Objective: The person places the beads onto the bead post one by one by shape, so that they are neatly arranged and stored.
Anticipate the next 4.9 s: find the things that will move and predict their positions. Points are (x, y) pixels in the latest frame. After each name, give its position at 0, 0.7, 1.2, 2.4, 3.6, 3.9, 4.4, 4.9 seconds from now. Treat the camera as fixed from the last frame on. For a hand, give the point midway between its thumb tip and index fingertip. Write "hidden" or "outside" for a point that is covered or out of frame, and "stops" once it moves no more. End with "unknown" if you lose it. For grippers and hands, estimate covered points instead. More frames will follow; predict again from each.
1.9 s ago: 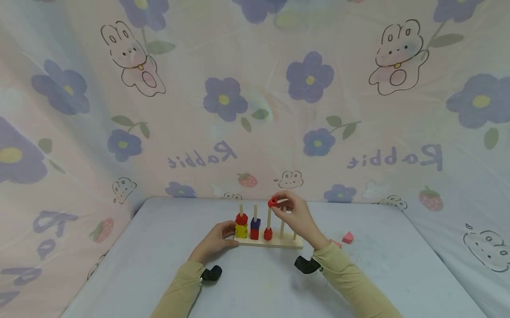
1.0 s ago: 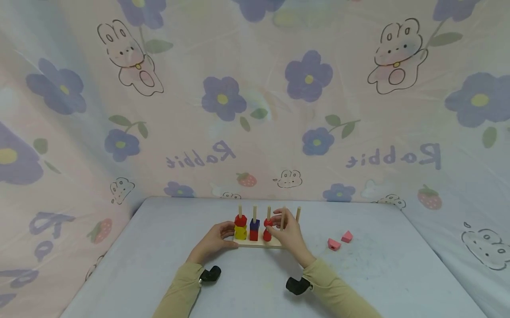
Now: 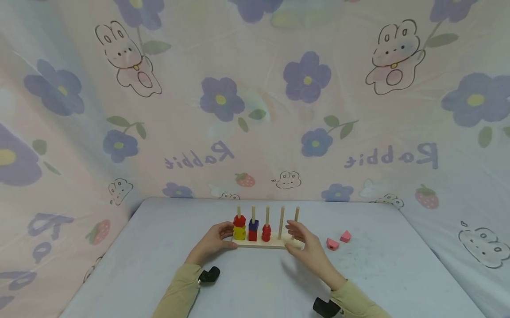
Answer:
pink trapezoid bead: (332, 244) (333, 244) (333, 243) (330, 243) (298, 204) (288, 203) (282, 207) (281, 223)
right hand: (289, 235) (331, 246) (333, 243) (333, 244) (303, 204) (293, 203) (286, 207) (285, 223)

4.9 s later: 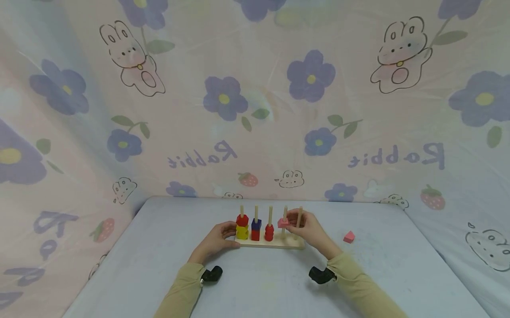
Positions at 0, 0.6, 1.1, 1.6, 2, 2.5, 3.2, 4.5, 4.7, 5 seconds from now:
pink trapezoid bead: (284, 223) (282, 235) stops
pink trapezoid bead: (349, 238) (349, 238) (349, 238) (349, 238) (349, 237) (346, 239) (342, 240) (333, 217) (325, 205) (304, 201)
right hand: (288, 223) (287, 237) (301, 232) (343, 232) (353, 237) (352, 236) (344, 238) (338, 219) (329, 207) (310, 203)

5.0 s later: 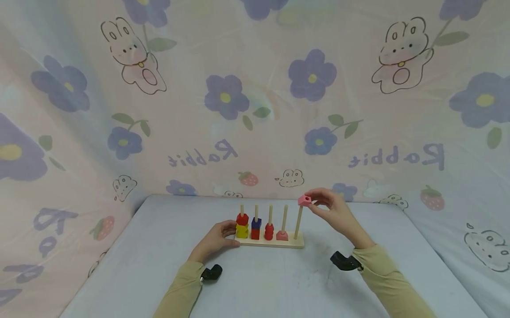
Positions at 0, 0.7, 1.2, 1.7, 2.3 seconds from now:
pink trapezoid bead: (304, 201) (286, 204) (284, 218) (283, 230) (283, 230)
right hand: (310, 202) (289, 207) (288, 219) (287, 232) (289, 233)

